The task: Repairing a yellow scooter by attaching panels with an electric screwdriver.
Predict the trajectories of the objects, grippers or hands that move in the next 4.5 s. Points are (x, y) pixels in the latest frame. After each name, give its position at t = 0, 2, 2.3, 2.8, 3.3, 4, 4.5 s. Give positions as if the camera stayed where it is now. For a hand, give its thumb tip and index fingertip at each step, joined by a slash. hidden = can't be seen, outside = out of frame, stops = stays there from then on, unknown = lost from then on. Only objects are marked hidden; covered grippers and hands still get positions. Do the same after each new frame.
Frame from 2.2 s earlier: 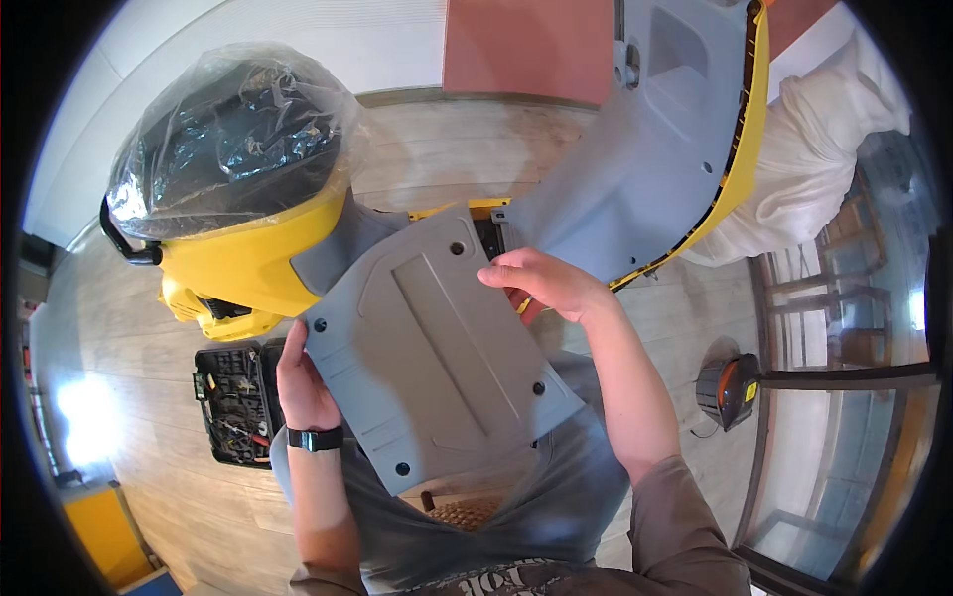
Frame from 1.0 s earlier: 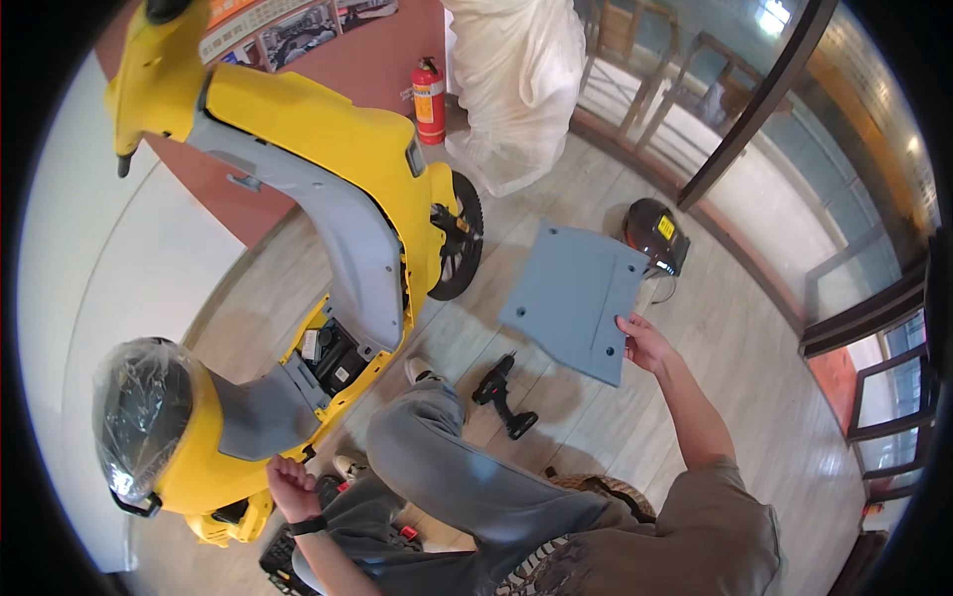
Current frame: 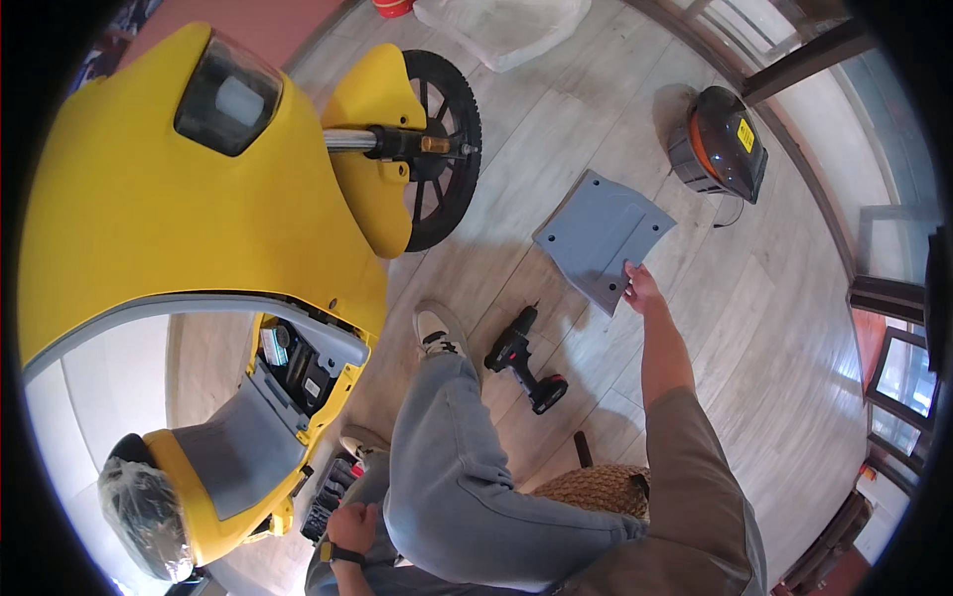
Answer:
gray plastic cover panel: (603, 238) (565, 258) stops
black cordless electric screwdriver: (518, 355) (518, 355) (518, 355) (518, 355) (455, 400) (242, 526) (251, 475)
left hand: (373, 507)/(364, 517) (384, 504)/(380, 504) (379, 502)/(379, 506) (395, 503)/(400, 505) (432, 491)/(438, 492) (456, 505)/(458, 501) (419, 479)/(424, 478)
right hand: (624, 262)/(625, 265) (521, 388)/(533, 393) (557, 382)/(579, 353) (555, 368)/(571, 332) (630, 340)/(650, 291) (305, 528)/(286, 447) (306, 482)/(309, 428)

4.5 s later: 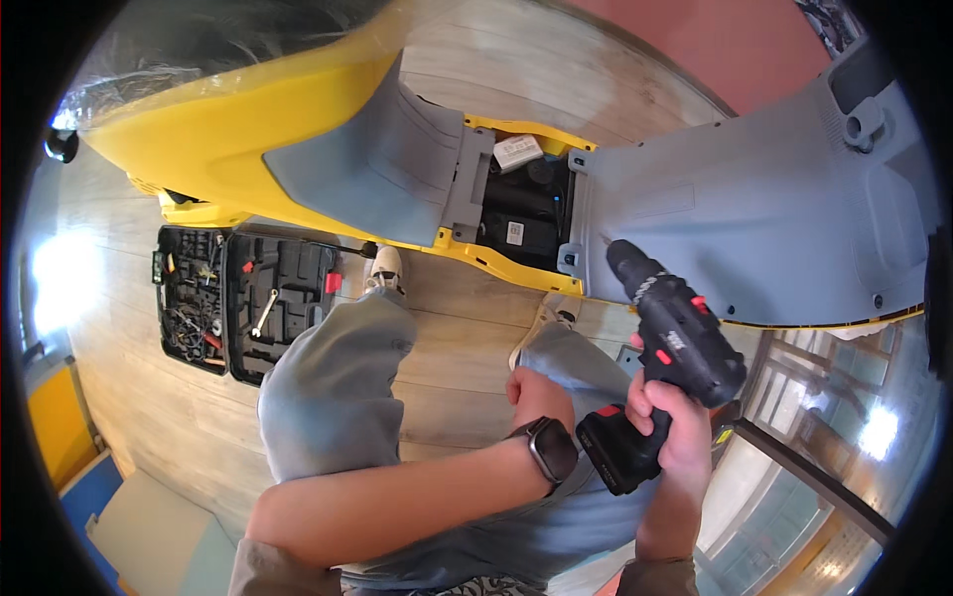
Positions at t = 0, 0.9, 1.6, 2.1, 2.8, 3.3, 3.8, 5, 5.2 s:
black cordless electric screwdriver: (677, 343) (535, 243) (539, 249) (541, 244) (538, 241) (532, 236) stops
left hand: (538, 416)/(529, 415) (572, 302)/(515, 284) (587, 319)/(529, 299) (595, 318)/(535, 297) (591, 313)/(528, 295) (590, 308)/(524, 293) (592, 309)/(521, 295) (592, 305)/(526, 293) (594, 305)/(528, 295)
right hand: (650, 386)/(640, 336) (511, 284)/(502, 281) (517, 289)/(504, 276) (524, 285)/(508, 274) (515, 284)/(500, 268) (512, 283)/(500, 275) (506, 282)/(498, 271) (508, 276)/(500, 268) (516, 275)/(510, 271)

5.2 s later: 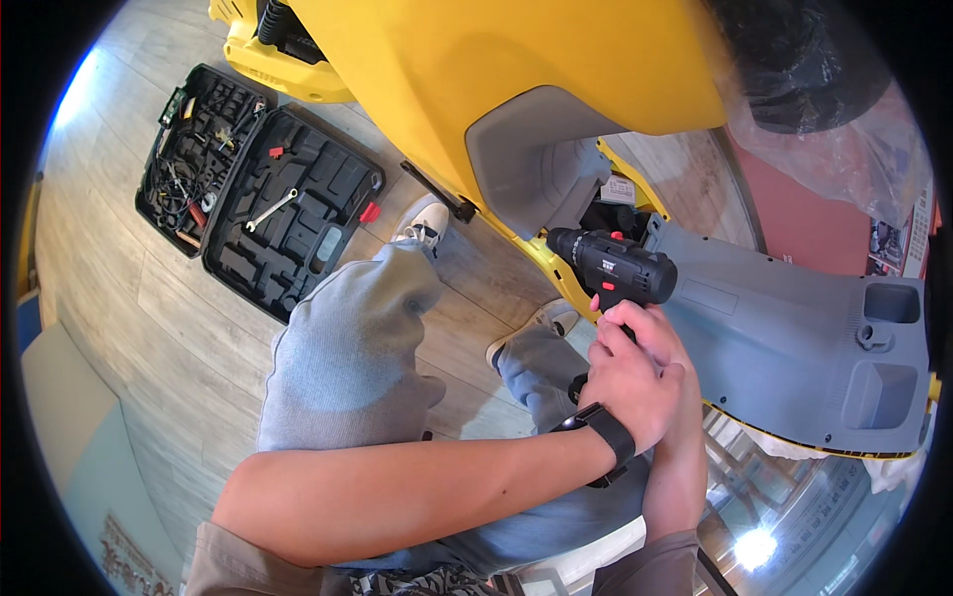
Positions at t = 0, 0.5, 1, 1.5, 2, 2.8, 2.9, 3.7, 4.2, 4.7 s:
black cordless electric screwdriver: (621, 273) (629, 284) (646, 287) (659, 286) (683, 215) (665, 183) (664, 181) (661, 179) (681, 214) (678, 216)
left hand: (668, 364)/(607, 329) (673, 375)/(618, 340) (672, 380)/(629, 342) (657, 373)/(636, 343) (708, 370)/(673, 303) (716, 389)/(682, 331) (716, 389)/(681, 331) (722, 385)/(685, 325) (750, 382)/(720, 309) (747, 385)/(719, 312)
right hand: (611, 310)/(597, 300) (621, 325)/(604, 304) (632, 322)/(621, 303) (639, 312)/(625, 304) (665, 232)/(654, 228) (661, 186)/(640, 191) (658, 186)/(638, 191) (656, 181)/(640, 191) (661, 164)/(657, 178) (663, 158)/(651, 177)

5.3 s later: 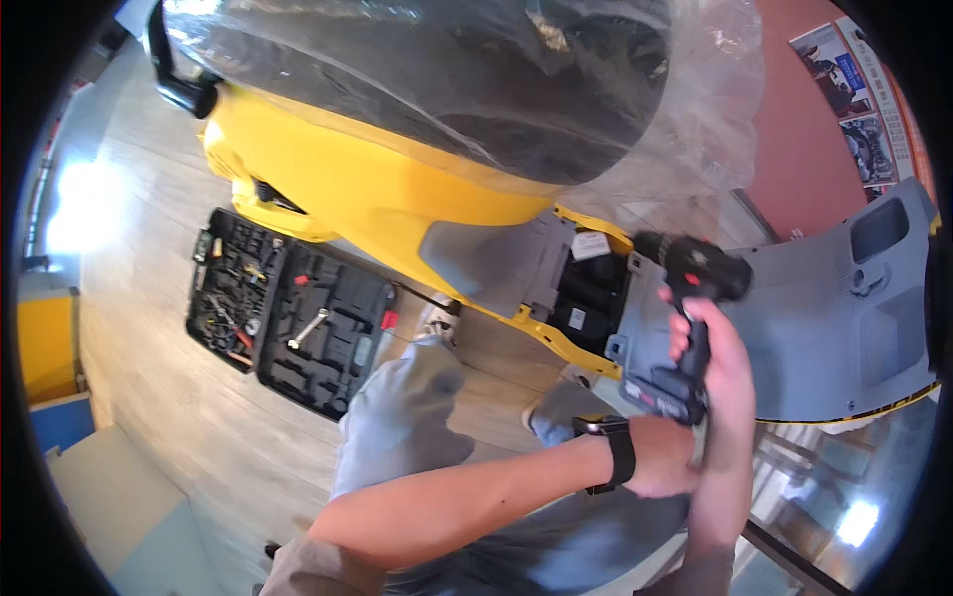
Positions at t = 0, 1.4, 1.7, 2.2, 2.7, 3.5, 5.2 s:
black cordless electric screwdriver: (700, 280) (730, 353) (721, 352) (722, 368) (710, 374) (704, 362) (708, 373)
left hand: (682, 475)/(657, 477) (548, 202)/(544, 197) (549, 206)/(547, 197) (551, 207)/(549, 200) (552, 200)/(542, 196) (684, 406)/(689, 395) (352, 407)/(353, 410)
right hand: (688, 300)/(666, 294) (697, 375)/(696, 381) (689, 383)/(692, 365) (695, 399)/(692, 383) (704, 398)/(688, 388) (678, 387)/(681, 363) (686, 395)/(679, 375)

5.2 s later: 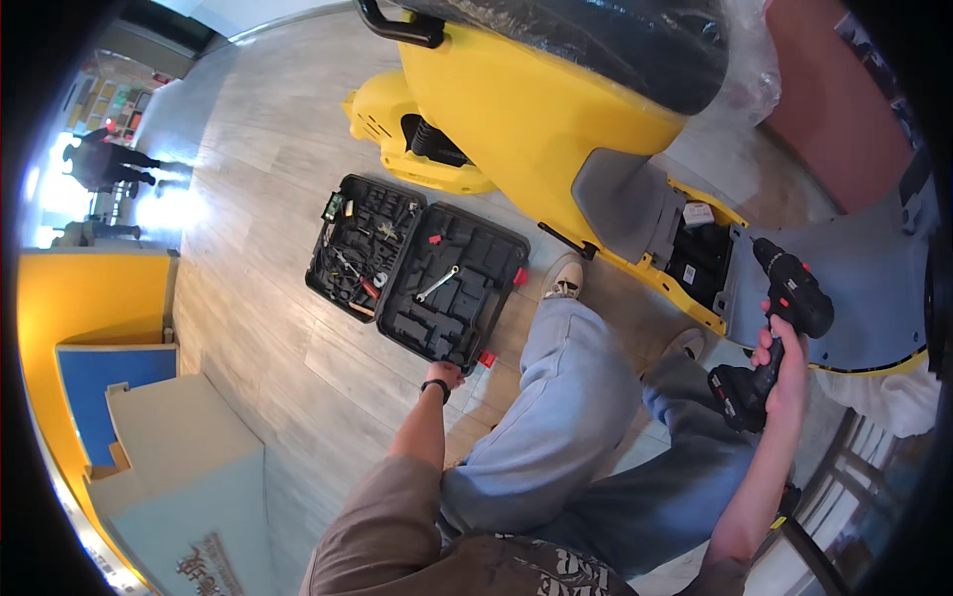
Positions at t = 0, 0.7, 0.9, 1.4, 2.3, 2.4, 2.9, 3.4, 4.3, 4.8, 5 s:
black cordless electric screwdriver: (792, 298) (773, 292) (787, 287) (765, 278) (751, 262) (749, 263) (743, 261) (762, 279) (786, 225) (779, 220) (777, 218)
left hand: (460, 367)/(459, 371) (423, 361)/(421, 356) (414, 365)/(420, 360) (425, 484)/(399, 454) (451, 523)/(406, 463) (462, 537)/(414, 472) (445, 504)/(402, 449) (632, 420)/(643, 363) (791, 394)/(779, 368) (796, 410)/(779, 416) (796, 406)/(778, 411)
right hand: (776, 316)/(769, 304) (755, 314)/(747, 300) (770, 300)/(759, 292) (743, 284)/(737, 289) (726, 272)/(721, 282) (723, 276)/(718, 288) (723, 273)/(714, 287) (739, 288)/(733, 295) (778, 231)/(774, 241) unknown

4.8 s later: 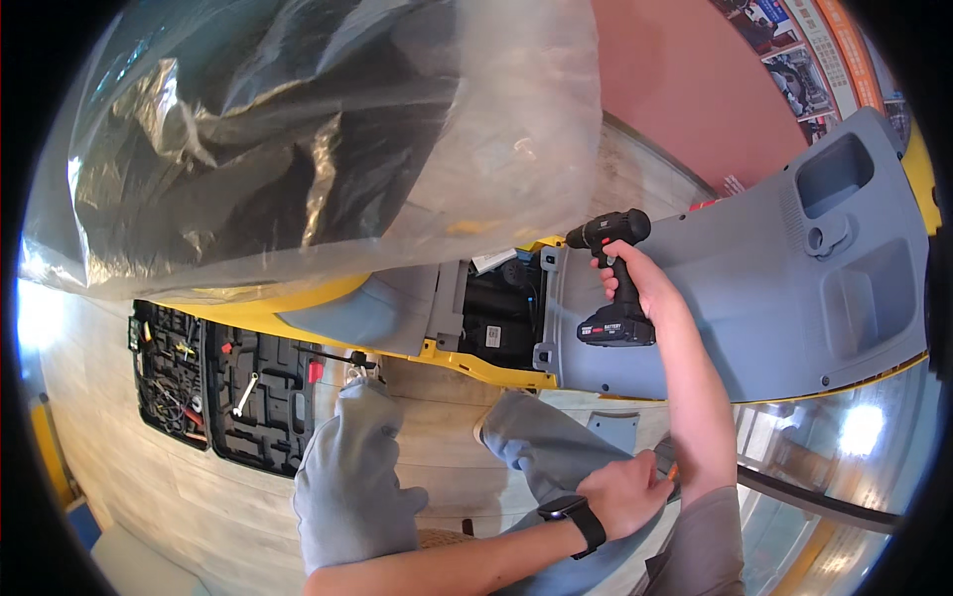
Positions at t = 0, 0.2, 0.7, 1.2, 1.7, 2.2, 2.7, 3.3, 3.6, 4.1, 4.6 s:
black cordless electric screwdriver: (615, 239) (612, 237) (615, 242) (619, 263) (639, 254) (695, 343) (677, 368) (683, 349) (681, 352) (688, 353) (689, 348)
left hand: (665, 480)/(646, 484) (664, 478)/(643, 481) (667, 473)/(648, 473) (670, 467)/(651, 468) (685, 449)/(661, 457) (530, 266)/(533, 276) (545, 241)/(542, 237) (548, 237)/(540, 235) (552, 240)/(547, 235) (556, 246)/(547, 241) (553, 239)/(545, 238)

